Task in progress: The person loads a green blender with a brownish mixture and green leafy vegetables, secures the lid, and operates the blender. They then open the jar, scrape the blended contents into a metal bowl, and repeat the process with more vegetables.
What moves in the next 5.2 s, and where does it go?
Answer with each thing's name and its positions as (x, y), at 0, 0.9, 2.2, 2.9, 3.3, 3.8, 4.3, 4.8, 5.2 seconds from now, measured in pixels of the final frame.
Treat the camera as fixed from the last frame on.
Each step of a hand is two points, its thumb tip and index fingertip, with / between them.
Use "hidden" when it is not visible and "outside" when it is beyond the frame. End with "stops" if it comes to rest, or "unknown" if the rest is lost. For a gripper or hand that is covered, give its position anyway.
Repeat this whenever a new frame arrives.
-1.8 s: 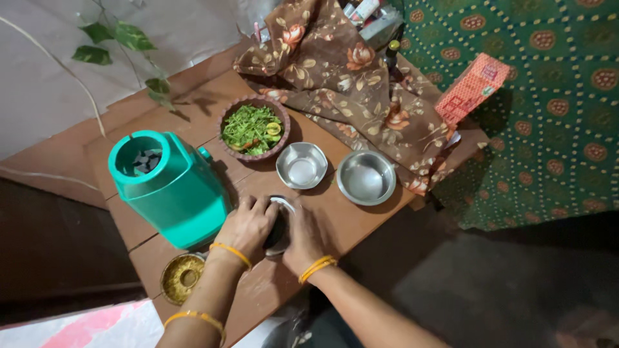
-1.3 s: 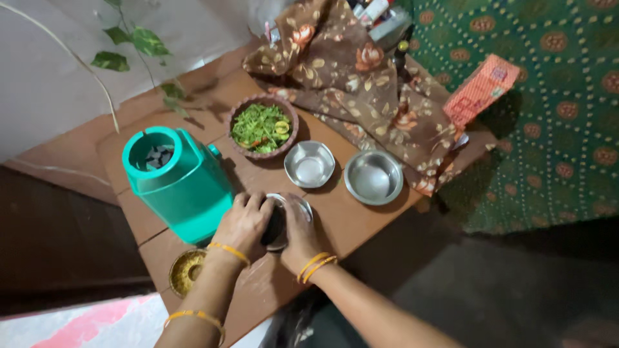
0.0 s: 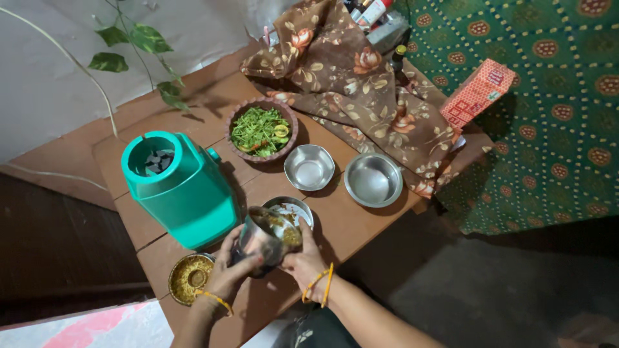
steel blender jar: (263, 242) (271, 230) (269, 232) (264, 231) (264, 233) (258, 227) (264, 223) (269, 226) (269, 224)
left hand: (261, 259)/(248, 225) (269, 257)/(261, 207) (257, 256)/(272, 206) (256, 255)/(255, 202) (255, 260)/(255, 201) (256, 252)/(254, 198) (262, 246)/(267, 196) (255, 232)/(272, 198) (251, 228)/(273, 199)
right hand: (281, 261)/(296, 217) (289, 225)/(279, 217) (289, 252)/(279, 244) (295, 225)/(268, 214) (277, 218)/(271, 217) (286, 234)/(273, 218) (277, 247)/(271, 237) (292, 242)/(285, 239) (298, 230)/(295, 216)

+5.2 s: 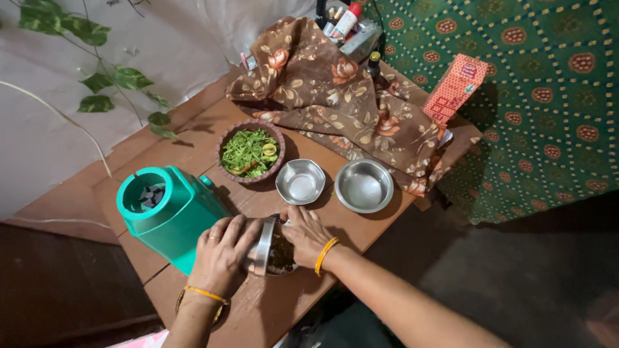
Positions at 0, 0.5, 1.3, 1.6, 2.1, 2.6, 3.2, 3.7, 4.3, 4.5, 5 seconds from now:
steel blender jar: (258, 246) (267, 240) (261, 237) (244, 230) (248, 238) (245, 238) (240, 241) (247, 242) (253, 234) (253, 235) (257, 226)
left hand: (241, 253)/(258, 222) (249, 248)/(268, 217) (254, 256)/(245, 213) (249, 262)/(217, 213) (257, 265)/(227, 216) (256, 265)/(228, 217) (244, 262)/(227, 215) (237, 256)/(238, 217) (256, 258)/(234, 211) (257, 262)/(234, 213) (243, 242)/(252, 210)
right hand: (291, 248)/(286, 234) (287, 257)/(274, 238) (304, 258)/(285, 240) (302, 250)/(284, 240) (260, 245)/(247, 234) (269, 253)/(260, 247) (252, 259)/(249, 257) (268, 265)/(273, 264) (275, 227)/(268, 221) (273, 232)/(264, 228) (249, 253)/(251, 238)

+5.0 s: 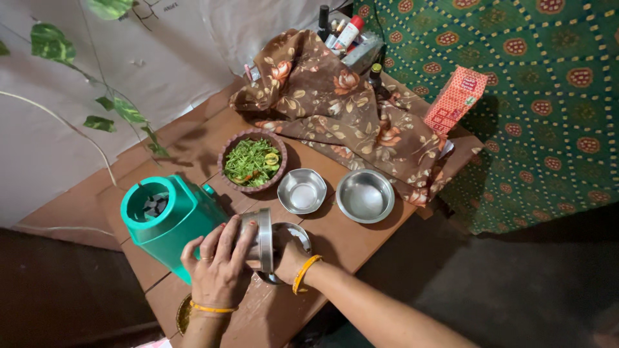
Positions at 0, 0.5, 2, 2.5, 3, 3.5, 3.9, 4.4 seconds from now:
steel blender jar: (254, 241) (241, 243) (230, 284) (227, 317) stops
round blender jar lid: (197, 315) (197, 315) (197, 315) (197, 315) (197, 315) (197, 325) (176, 299) (261, 256)
left hand: (241, 255)/(250, 223) (228, 249)/(237, 219) (254, 311)/(209, 272) (269, 335)/(224, 314) (238, 347)/(229, 336) (205, 337)/(206, 341) (185, 315)/(174, 313) (252, 262)/(249, 260)
right hand: (247, 266)/(250, 251) (293, 250)/(282, 245) (291, 257)/(275, 255) (287, 251)/(268, 241) (319, 239)/(305, 231) (308, 241)/(299, 230) (278, 267)/(263, 256) (284, 285)/(273, 273)

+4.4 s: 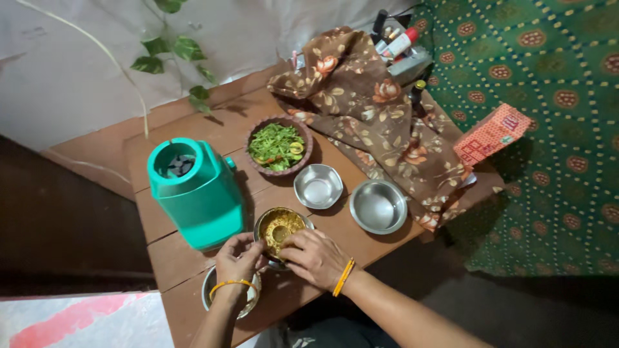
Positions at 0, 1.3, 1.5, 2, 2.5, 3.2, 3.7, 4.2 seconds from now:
round blender jar lid: (281, 233) (272, 223) (281, 221) (290, 220) (239, 229) (269, 238) (269, 238) (243, 239)
left hand: (261, 239)/(257, 236) (247, 209)/(269, 207) (261, 208)/(272, 198) (291, 240)/(286, 203) (205, 231)/(228, 206) (245, 234)/(263, 214) (252, 234)/(261, 210) (208, 236)/(228, 213)
right hand: (289, 268)/(281, 253) (316, 242)/(280, 220) (287, 268)/(283, 234) (312, 260)/(310, 244) (319, 239)/(294, 221) (277, 213)/(273, 224) (273, 232)/(272, 251) (288, 222)/(291, 228)

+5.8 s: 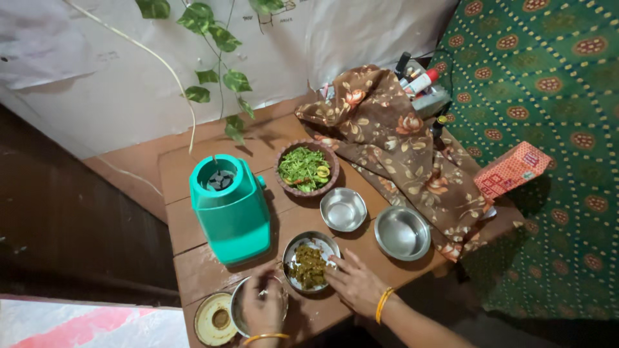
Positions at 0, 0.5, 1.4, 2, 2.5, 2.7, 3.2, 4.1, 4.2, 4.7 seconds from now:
straight-sided steel bowl: (311, 262) (313, 262) (298, 122) (280, 136) stops
brown plastic basket: (307, 168) (307, 168) (303, 174) (301, 174) (300, 167) (308, 154) (328, 249) (325, 257) stops
bunch of leafy greens: (303, 166) (303, 166) (303, 166) (303, 166) (303, 166) (303, 166) (303, 166) (316, 254) (314, 255) (323, 242)
left hand: (273, 280)/(270, 269) (291, 218)/(290, 213) (291, 200)/(272, 201) (288, 205)/(272, 208) (287, 203)/(267, 205) (293, 202)/(270, 202) (317, 290)/(295, 289) (320, 293)/(304, 283) (319, 293)/(303, 284) (285, 303)/(286, 292)
right hand: (335, 290)/(326, 274) (345, 281)/(346, 275) (321, 130)/(324, 125) (297, 139)/(300, 140) (301, 136)/(293, 127) (315, 134)/(309, 122) (339, 267)/(325, 232) (325, 267)/(311, 255) (329, 262)/(312, 252) (333, 251)/(329, 237)

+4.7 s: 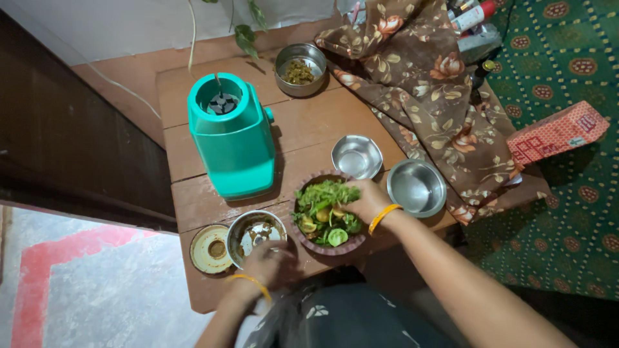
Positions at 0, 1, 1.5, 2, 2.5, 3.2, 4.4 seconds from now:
bunch of leafy greens: (327, 196) (327, 199) (269, 223) (253, 232) (262, 225) (262, 222) (259, 238)
green tomato piece: hidden hidden hidden hidden (320, 217) (320, 217) (337, 221)
left hand: (279, 251)/(282, 240) (234, 227)/(238, 210) (231, 224)/(238, 209) (230, 218)/(241, 206) (250, 220)/(256, 206) (256, 240)/(260, 225) (305, 225)/(303, 227)
right hand: (337, 207)/(335, 191) (344, 208)/(341, 190) (280, 234)/(267, 216) (272, 251)/(267, 220) (277, 245)/(273, 233) (275, 246)/(276, 236) (333, 237)/(334, 220)

